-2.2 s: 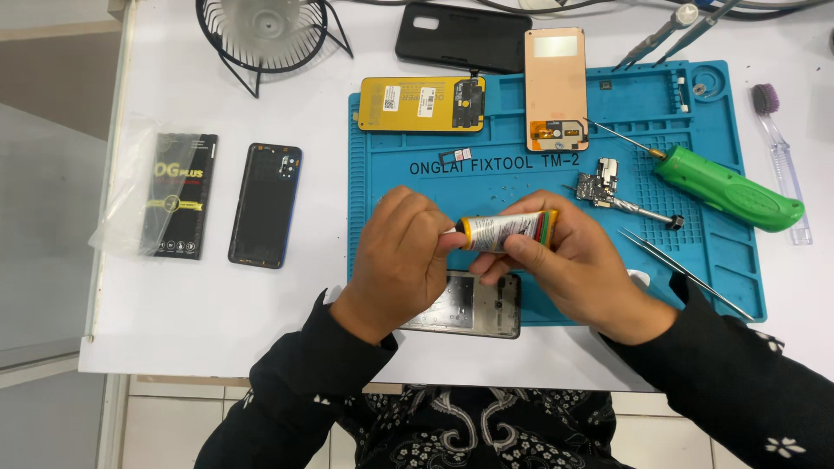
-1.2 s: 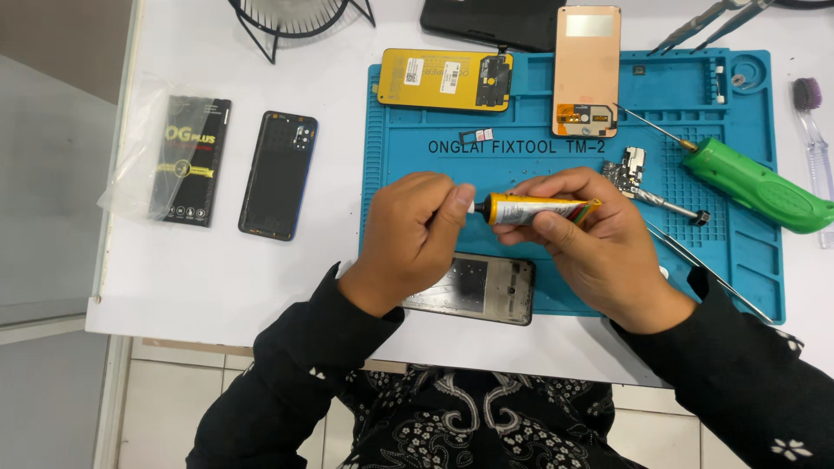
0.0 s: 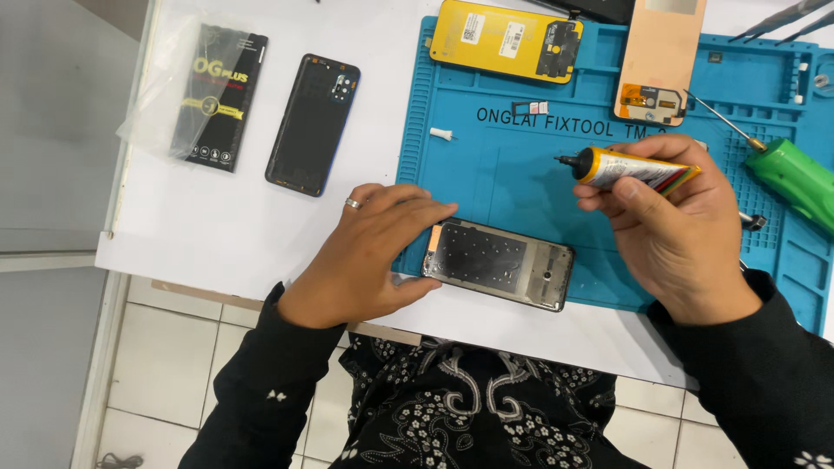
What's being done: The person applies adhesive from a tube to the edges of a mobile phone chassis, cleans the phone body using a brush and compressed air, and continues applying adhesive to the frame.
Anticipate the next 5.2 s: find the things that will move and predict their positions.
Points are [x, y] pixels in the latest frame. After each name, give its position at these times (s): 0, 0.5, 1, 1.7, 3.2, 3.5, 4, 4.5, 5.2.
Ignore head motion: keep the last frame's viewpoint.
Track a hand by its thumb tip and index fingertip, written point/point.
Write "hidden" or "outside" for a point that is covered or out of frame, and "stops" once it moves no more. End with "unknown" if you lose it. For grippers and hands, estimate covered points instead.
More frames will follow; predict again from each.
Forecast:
yellow adhesive tube: [631, 172] [719, 228] [759, 289] [735, 295] [716, 307] [716, 308] [709, 306] [708, 261] [664, 257]
grey phone chassis: [498, 263] [543, 230] [538, 304] [544, 345] [548, 352] [547, 351] [545, 349] [494, 249] [496, 255]
left hand: [436, 281]/[452, 214] [543, 255]/[546, 148] [557, 270]/[578, 210] [549, 301]/[582, 259] [554, 312]/[594, 282] [554, 313]/[593, 280] [554, 311]/[590, 278] [498, 220]/[493, 181] [470, 207]/[450, 190]
right hand: [620, 186]/[632, 155] [694, 240]/[729, 213] [748, 304]/[767, 270] [717, 312]/[732, 262] [705, 321]/[701, 282] [702, 322]/[701, 283] [695, 323]/[695, 282] [698, 283]/[720, 248] [693, 275]/[675, 245]

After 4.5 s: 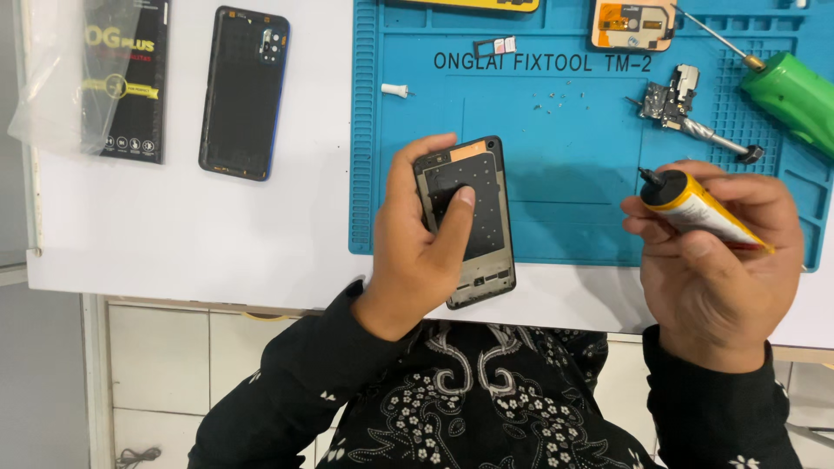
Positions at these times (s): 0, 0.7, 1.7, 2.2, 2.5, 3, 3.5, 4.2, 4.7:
yellow adhesive tube: [701, 212] [649, 212] [610, 254] [604, 256] [605, 256] [713, 298] outside stops
small white tube cap: [395, 90] [395, 90] [533, 241] [531, 247] [534, 250] [690, 264] hidden hidden hidden
left hand: [465, 192]/[455, 146] [433, 179]/[408, 162] [540, 250]/[540, 239] [536, 254]/[538, 246] [540, 255]/[541, 250] [571, 298]/[643, 262] [719, 413]/[784, 399] [694, 417]/[753, 425] [717, 438]/[752, 443]
right hand: [691, 238]/[713, 194] [685, 230]/[664, 196] [608, 272]/[608, 232] [600, 273]/[600, 234] [602, 274]/[603, 234] [719, 310]/[741, 274] outside [812, 359]/[795, 340] [793, 376]/[769, 361]

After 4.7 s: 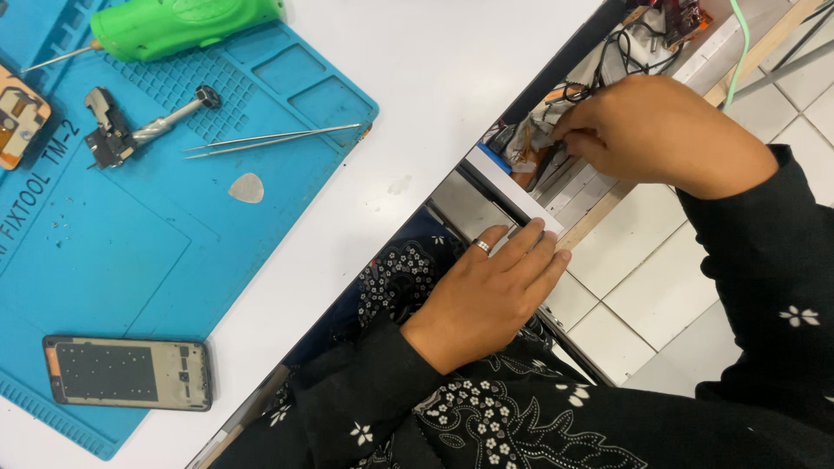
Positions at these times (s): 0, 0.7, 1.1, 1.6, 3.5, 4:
green spray can with red straw: hidden hidden hidden hidden outside [23, 404]
wooden desk drawer: [612, 117] [612, 108] [591, 110] [484, 169] hidden hidden
left hand: [531, 281]/[563, 253] [543, 284]/[572, 259] [536, 272]/[558, 257] [456, 264]/[465, 250] outside/[44, 430] outside/[51, 434]
right hand: [580, 138]/[564, 138] [608, 111]/[570, 74] [575, 173]/[561, 161] outside [127, 430]/outside [130, 432]/outside

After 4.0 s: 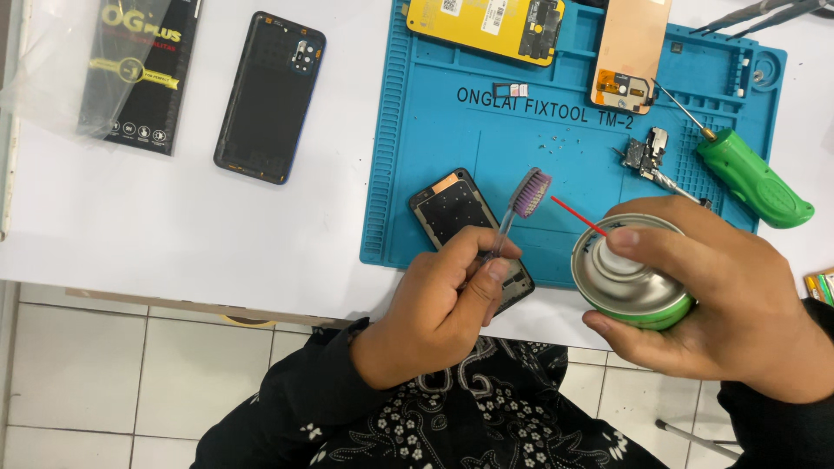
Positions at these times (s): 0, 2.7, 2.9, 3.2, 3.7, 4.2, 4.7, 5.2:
grey phone chassis: [469, 237] [469, 237] [469, 237] [469, 237] [468, 243] [548, 237] [529, 253] [507, 164]
clear toothbrush with purple bristles: [503, 234] [626, 347] [613, 322] [605, 291] [493, 262] [671, 266] [613, 250] [702, 243]
left hand: [501, 266]/[515, 260] [623, 366]/[631, 346] [612, 344]/[613, 328] [541, 300]/[535, 244] [424, 215]/[426, 157] [342, 204]/[336, 160] [503, 296]/[550, 229] [486, 247]/[488, 144]

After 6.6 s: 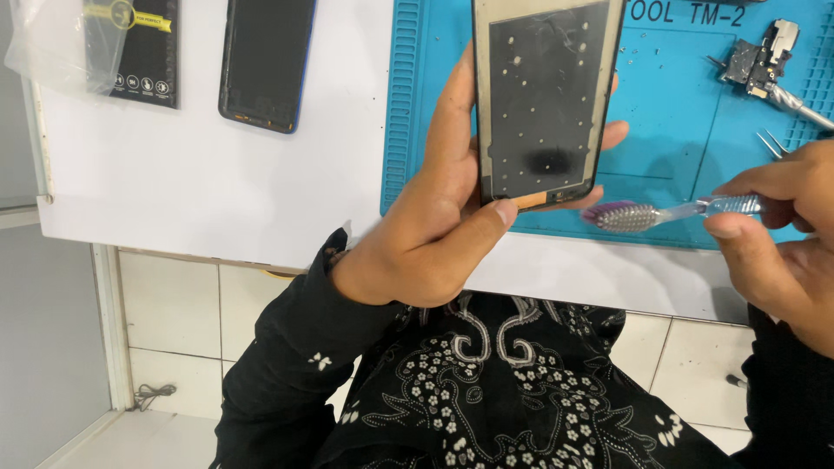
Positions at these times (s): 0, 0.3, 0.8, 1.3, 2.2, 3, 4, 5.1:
grey phone chassis: [545, 81] [535, 79] [531, 78] [504, 71] [505, 73] [478, 81] [455, 74] [482, 76]
clear toothbrush with purple bristles: [691, 210] [673, 209] [656, 207] [654, 195] [648, 183] [662, 190] [655, 179] [617, 202]
left hand: [521, 191]/[488, 45] [521, 187]/[493, 45] [520, 186]/[505, 54] [503, 186]/[496, 58] [507, 188]/[506, 71] [495, 188]/[485, 72] [480, 192]/[471, 72] [500, 196]/[500, 83]
right hand: [715, 229]/[725, 189] [706, 217]/[715, 188] [676, 220]/[712, 194] [667, 209]/[710, 196] [652, 192]/[711, 186] [679, 203]/[729, 195] [666, 188]/[719, 187] [623, 217]/[686, 191]

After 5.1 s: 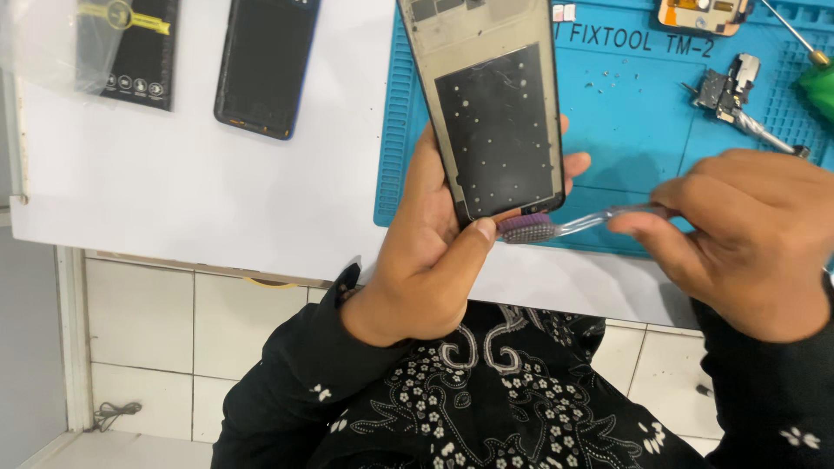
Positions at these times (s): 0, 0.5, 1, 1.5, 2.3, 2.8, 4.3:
grey phone chassis: [487, 98] [483, 96] [479, 99] [480, 96] [481, 99] [482, 103] [468, 97]
clear toothbrush with purple bristles: [601, 218] [602, 215] [601, 223] [606, 216] [592, 211] [595, 215] [594, 202]
left hand: [496, 209]/[497, 104] [493, 210]/[498, 108] [490, 210]/[491, 105] [497, 207]/[497, 106] [490, 214]/[494, 116] [490, 221]/[497, 121] [484, 213]/[474, 107]
right hand: [607, 231]/[663, 209] [607, 226]/[661, 207] [607, 233]/[662, 212] [613, 224]/[667, 206] [601, 223]/[649, 206] [603, 226]/[660, 209] [603, 207]/[659, 201]

